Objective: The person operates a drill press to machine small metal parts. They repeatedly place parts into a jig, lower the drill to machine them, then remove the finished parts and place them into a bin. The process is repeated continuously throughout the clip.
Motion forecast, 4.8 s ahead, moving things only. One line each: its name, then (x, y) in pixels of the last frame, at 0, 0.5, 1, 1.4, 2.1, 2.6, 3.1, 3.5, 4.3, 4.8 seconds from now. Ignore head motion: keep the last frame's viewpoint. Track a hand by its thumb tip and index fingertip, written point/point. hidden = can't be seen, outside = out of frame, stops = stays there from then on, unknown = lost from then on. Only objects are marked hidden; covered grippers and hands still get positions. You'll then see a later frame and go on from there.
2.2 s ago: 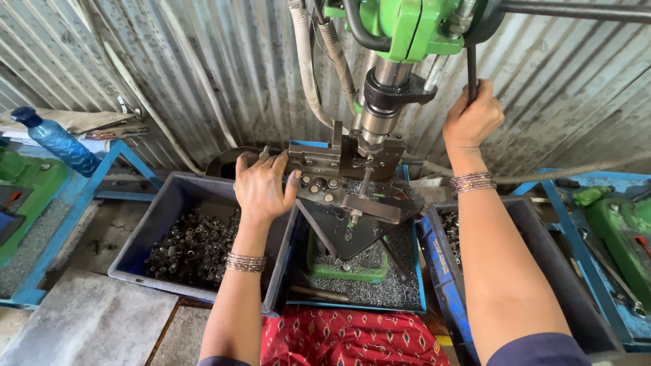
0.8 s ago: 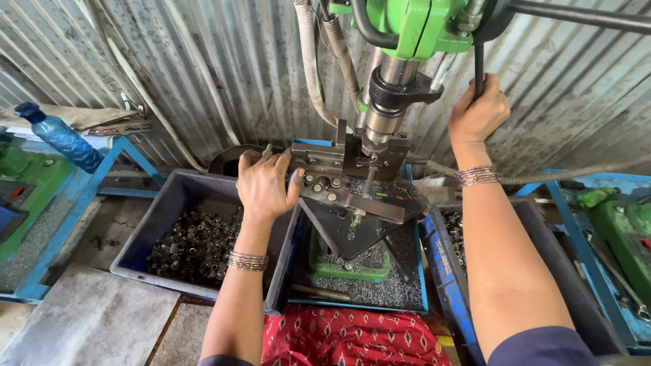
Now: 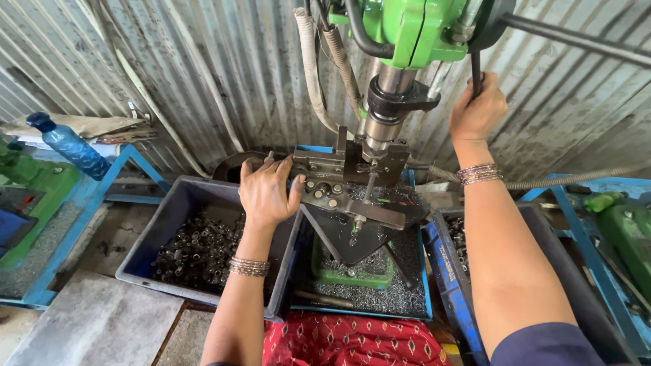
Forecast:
drill press feed handle: (476, 69) (472, 65) (475, 91) (484, 92) (484, 88) (484, 89) (486, 90) stops
toggle clamp with flat steel lever: (293, 188) (291, 189) (272, 220) (282, 224) (282, 224) (282, 224) (282, 224) (282, 224) (282, 224) (292, 184)
small metal nut: hidden hidden hidden hidden hidden hidden (398, 189) (371, 165) (374, 181) hidden
left hand: (303, 174)/(289, 156) (303, 174)/(288, 157) (298, 194)/(267, 172) (346, 156)/(373, 145) (400, 244)/(396, 232) (354, 225)/(351, 207) (398, 188)/(396, 179) (363, 163)/(348, 161) (386, 214)/(382, 193) (303, 175)/(291, 143)
right hand: (473, 78)/(475, 78) (474, 54)/(476, 52) (480, 127)/(487, 138) (489, 128)/(496, 143) (488, 127)/(497, 143) (488, 128)/(497, 144) (488, 128)/(496, 145) (487, 128)/(495, 145) (488, 128)/(496, 143) (490, 129)/(498, 148)

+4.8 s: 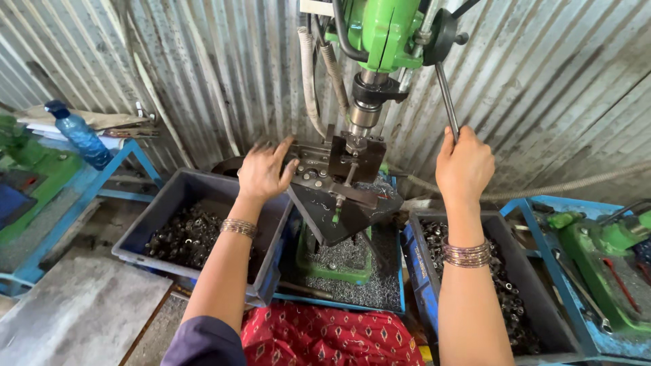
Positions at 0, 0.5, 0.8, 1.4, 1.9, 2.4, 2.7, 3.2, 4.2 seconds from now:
right hand: (448, 129)/(455, 145) (441, 123)/(446, 129) (440, 113)/(445, 111) (440, 109)/(445, 106) (442, 108)/(445, 104) (442, 106)/(445, 103) (442, 106)/(446, 102) (441, 103)/(444, 100) (441, 97)/(444, 98)

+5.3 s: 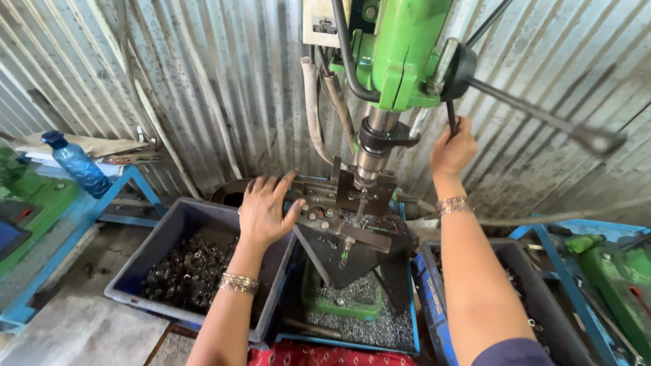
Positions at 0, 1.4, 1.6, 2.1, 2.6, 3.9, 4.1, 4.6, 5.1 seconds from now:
drill press feed handle: (452, 116) (465, 131) (466, 132) (468, 130) (466, 133) (462, 135) (461, 134) (454, 123) (457, 122)
toggle clamp with flat steel lever: (290, 209) (279, 240) (279, 240) (279, 240) (279, 240) (288, 206) stops
left hand: (305, 201)/(292, 166) (358, 240)/(376, 229) (377, 246)/(364, 231) (353, 231)/(347, 211) (369, 201)/(362, 201) (300, 193)/(283, 163) (303, 196)/(288, 179) stops
right hand: (452, 118)/(454, 115) (467, 165)/(477, 178) (468, 166)/(476, 177) (470, 165)/(480, 180) (468, 165)/(477, 180) (465, 166)/(473, 184) (462, 164)/(466, 176) (452, 141)/(457, 139) (454, 139)/(460, 135)

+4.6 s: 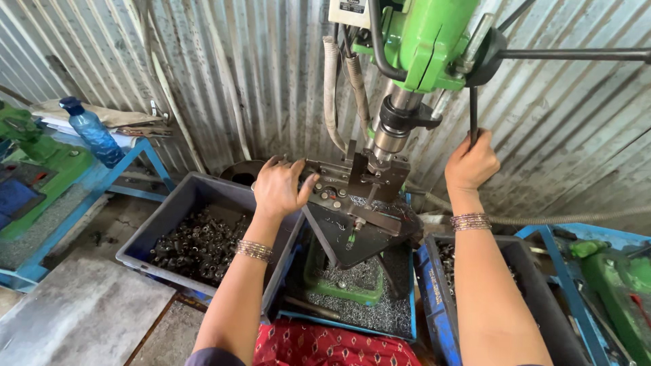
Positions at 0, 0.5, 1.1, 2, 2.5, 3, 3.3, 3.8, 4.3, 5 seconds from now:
drill press feed handle: (473, 114) (475, 113) (475, 113) (475, 111) (474, 110) (474, 109) (474, 109) (475, 104) (473, 105) (485, 125)
toggle clamp with flat steel lever: (301, 186) (301, 189) (301, 189) (302, 188) (302, 188) (302, 188) (301, 188) (301, 188) (301, 187) (287, 223)
left hand: (316, 175)/(302, 162) (317, 174)/(301, 162) (316, 173)/(302, 161) (315, 174)/(301, 162) (315, 173)/(301, 162) (315, 173)/(302, 162) (315, 174)/(301, 161) (315, 176)/(301, 162) (315, 175)/(300, 162) (352, 187)/(361, 176)
right hand: (469, 132)/(474, 130) (471, 130)/(477, 126) (471, 127)/(477, 125) (471, 123)/(475, 122) (471, 123)/(475, 120) (470, 121)/(473, 119) (471, 118)/(473, 116) (471, 107)/(473, 104) (470, 111)/(473, 109) (484, 159)/(488, 162)

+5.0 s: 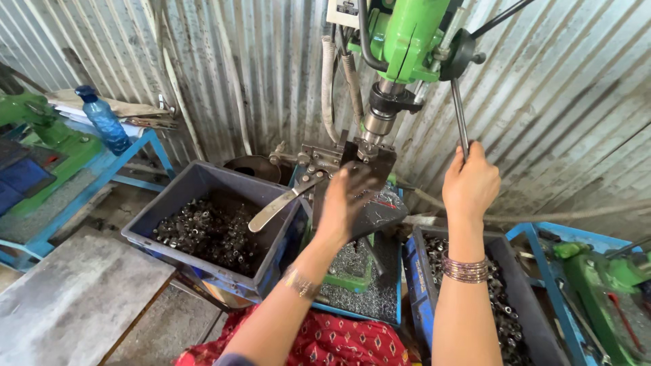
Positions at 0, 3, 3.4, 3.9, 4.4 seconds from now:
left hand: (342, 169)/(351, 162) (305, 179)/(291, 172) stops
right hand: (460, 147)/(463, 150) (511, 212)/(520, 204) (330, 240)/(333, 219) (356, 216)/(372, 198) (377, 211)/(389, 197)

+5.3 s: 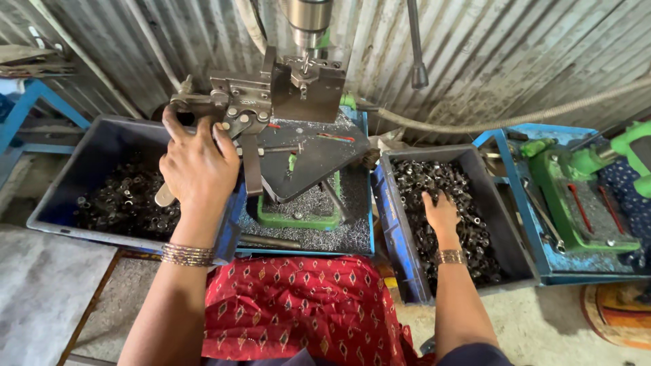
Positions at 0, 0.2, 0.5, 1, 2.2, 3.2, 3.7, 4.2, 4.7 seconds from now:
handful of small metal nuts: hidden hidden hidden hidden hidden (418, 197) (434, 205) (447, 217) (349, 132)
left hand: (220, 128)/(209, 121) (219, 128)/(212, 123) (219, 131)/(210, 122) (222, 131)/(216, 127) (224, 128)/(213, 122) (223, 128)/(213, 124) (224, 128)/(213, 122) (236, 138)/(218, 115) (307, 203)/(266, 157)
right hand: (419, 185)/(438, 182) (407, 168)/(423, 158) (403, 164)/(419, 155) (406, 177)/(422, 166) (398, 188)/(417, 172) (399, 190)/(418, 179) (420, 194)/(436, 185) (459, 190)/(455, 193) (374, 106)/(361, 113)

